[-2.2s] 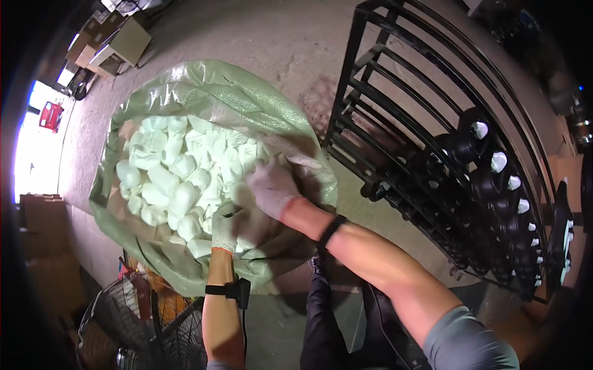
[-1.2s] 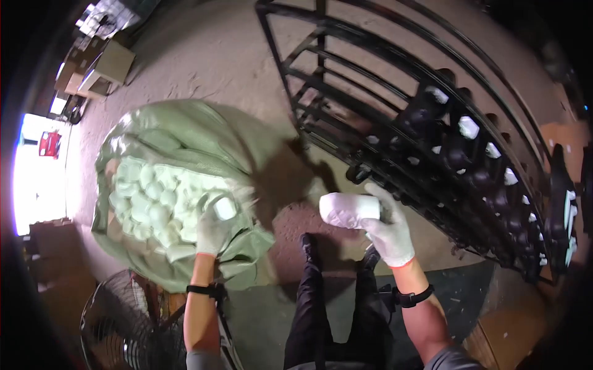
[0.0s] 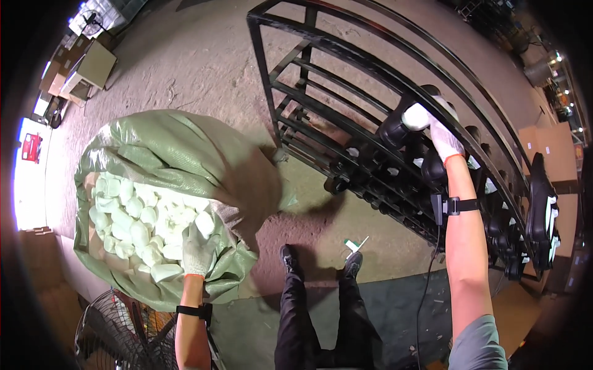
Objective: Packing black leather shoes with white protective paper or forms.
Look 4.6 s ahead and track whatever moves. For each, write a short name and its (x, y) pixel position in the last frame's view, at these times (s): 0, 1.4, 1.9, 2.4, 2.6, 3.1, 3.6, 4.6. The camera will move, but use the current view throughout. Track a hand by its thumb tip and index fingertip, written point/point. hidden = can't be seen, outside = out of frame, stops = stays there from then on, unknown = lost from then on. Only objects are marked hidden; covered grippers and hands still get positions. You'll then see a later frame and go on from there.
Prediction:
white foam shoe insert: (204, 224) (210, 220) (327, 228) (470, 219) (474, 186) (445, 154) stops
white foam shoe insert: hidden hidden (287, 243) (454, 234) (459, 205) hidden hidden hidden
white foam shoe insert: hidden (223, 265) (274, 306) (324, 262) (341, 245) (375, 209) stops
left hand: (215, 239)/(196, 219) (216, 237)/(202, 227) (282, 276)/(259, 215) (434, 245)/(447, 209) (441, 213)/(449, 173) (417, 199)/(436, 166) (419, 196)/(437, 167) (414, 201)/(437, 168)
right hand: (433, 102)/(427, 96) (205, 233)/(200, 211) (338, 246)/(343, 210) (477, 222)/(483, 206) (483, 191)/(488, 179) (456, 138)/(459, 125) (450, 139)/(458, 125) (447, 150)/(452, 143)

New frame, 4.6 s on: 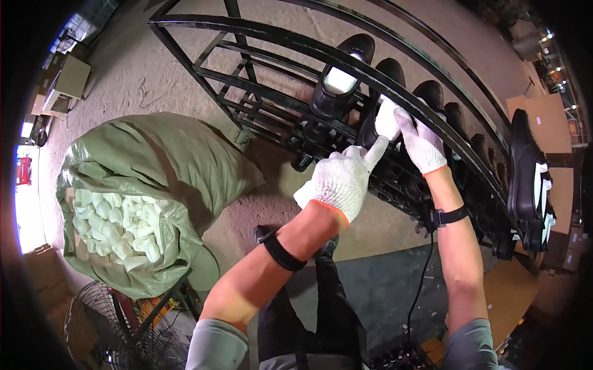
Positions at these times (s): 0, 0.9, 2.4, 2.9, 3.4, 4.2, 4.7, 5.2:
green woven sack of inserts: (146, 202) (146, 202) (146, 202) (146, 202) (146, 202) (146, 202) (142, 202) (147, 188)
white foam shoe insert: hidden (419, 196) (420, 154) (431, 154) stops
white foam shoe insert: (304, 194) (407, 248) hidden (463, 218) (475, 157) (460, 161) (463, 177) (463, 177)
left hand: (352, 177)/(378, 136) (412, 223)/(406, 172) (399, 191)/(413, 158) (454, 186)/(452, 184) (448, 200)/(454, 184) (213, 251)/(186, 253) (141, 278)/(135, 277) (134, 313)/(128, 299)
right hand: (393, 115)/(401, 106) (429, 210)/(418, 189) (432, 133)/(440, 136) (459, 227)/(472, 209) (469, 164)/(474, 159) (464, 168)/(468, 158) (146, 167)/(134, 139) (183, 125)/(179, 128)

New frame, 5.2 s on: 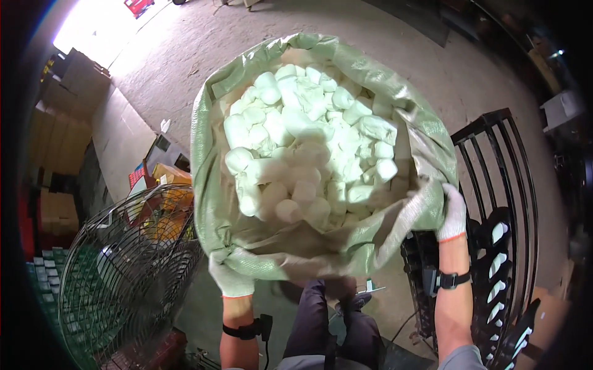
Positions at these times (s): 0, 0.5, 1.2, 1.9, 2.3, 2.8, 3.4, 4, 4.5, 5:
green woven sack of inserts: (320, 159) (330, 181) (297, 170) stops
white foam shoe insert: hidden hidden (435, 204) (465, 344) (482, 356) (490, 322) (489, 331) stops
white foam shoe insert: hidden hidden (343, 199) (458, 349) (474, 356) (469, 349) (472, 349) (489, 353) (489, 349) (488, 344)
left hand: (224, 253)/(227, 233) (208, 248)/(220, 239) (347, 217)/(343, 187) (457, 356)/(457, 344) (471, 361)/(479, 347) (465, 348)/(469, 345) (474, 349)/(475, 337) (471, 359)/(489, 348) (452, 358)/(468, 348) (309, 231)/(308, 207)
right hand: (441, 183)/(429, 176) (454, 233)/(470, 220) (421, 207)/(444, 187) (453, 350)/(470, 336) (482, 357)/(486, 355) (492, 319)/(492, 319) (479, 350)/(491, 345) (488, 355)/(492, 354) (488, 331)/(491, 328) (473, 336)/(478, 330)

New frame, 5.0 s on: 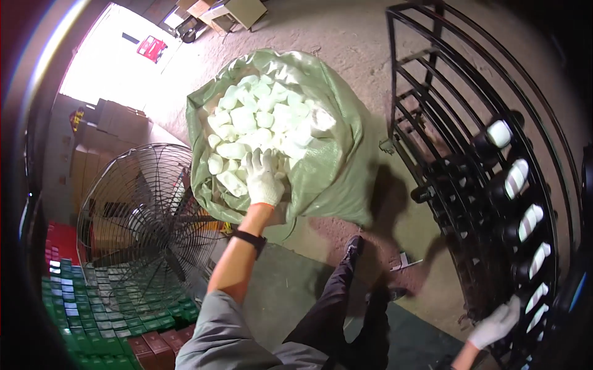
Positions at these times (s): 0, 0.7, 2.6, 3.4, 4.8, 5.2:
white foam shoe insert: hidden (310, 130) (529, 330) (528, 343) stops
white foam shoe insert: hidden hidden (485, 357) outside hidden (531, 343)
left hand: (277, 174)/(270, 151) (269, 111)/(267, 116) outside/(468, 365) outside outside/(499, 365) outside
right hand: (509, 306)/(516, 298) (309, 137)/(307, 116) (534, 325)/(538, 323) outside/(491, 366) (539, 336)/(538, 336) outside

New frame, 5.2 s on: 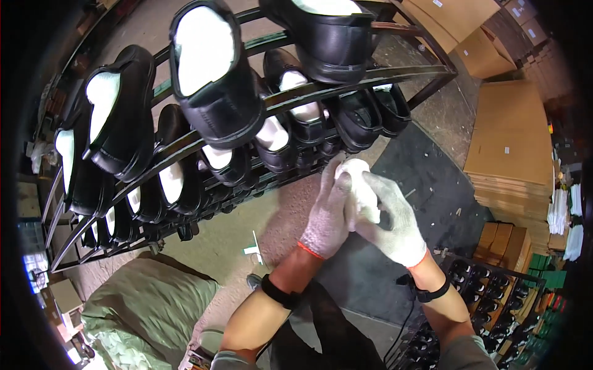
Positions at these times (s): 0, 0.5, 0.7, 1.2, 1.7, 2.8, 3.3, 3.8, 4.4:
white foam shoe insert: (359, 190) (391, 107) (354, 98) hidden hidden hidden hidden (349, 98) (349, 98)
white foam shoe insert: hidden hidden hidden hidden hidden (123, 345) (138, 306) (328, 270) (401, 93)
white foam shoe insert: hidden hidden hidden hidden hidden hidden (127, 302) (282, 253) (320, 232)
white foam shoe insert: hidden hidden hidden hidden hidden hidden (155, 341) (294, 298) (332, 269)
left hand: (340, 172)/(351, 162) (364, 145)/(366, 142) (360, 155)/(363, 149) (359, 170)/(350, 154) (161, 336)/(153, 331) (136, 340)/(128, 340) (171, 346)/(160, 328) (299, 308)/(307, 281) (334, 285)/(340, 253)
right hand: (359, 223)/(362, 178) (395, 116)/(410, 94) (343, 95)/(348, 88) (345, 90)/(350, 89) unknown

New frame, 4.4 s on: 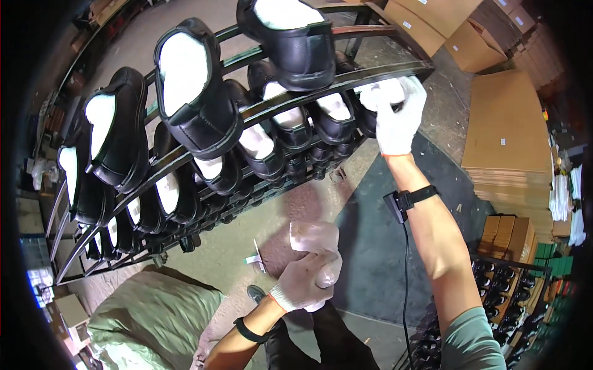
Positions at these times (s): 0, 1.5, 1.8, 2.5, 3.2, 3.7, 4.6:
white foam shoe insert: (314, 237) (327, 243) (324, 233) (338, 141) (344, 139) (341, 136) hidden
white foam shoe insert: (327, 273) (326, 277) (322, 259) (323, 235) (312, 238) (302, 222) (321, 143)
white foam shoe insert: (314, 303) (313, 306) (306, 295) (321, 273) (315, 275) (311, 259) (313, 235)
left hand: (331, 288)/(334, 257) (331, 292)/(344, 269) (326, 279)/(338, 258) (329, 250)/(329, 227) (321, 250)/(320, 235) (307, 229)/(304, 221) (291, 205)/(297, 203)
right hand: (374, 95)/(399, 80) (338, 239)/(329, 227) (339, 239)/(324, 212) (343, 129)/(354, 117) (343, 128)/(345, 118) (342, 122)/(346, 116) (317, 132)/(322, 124)

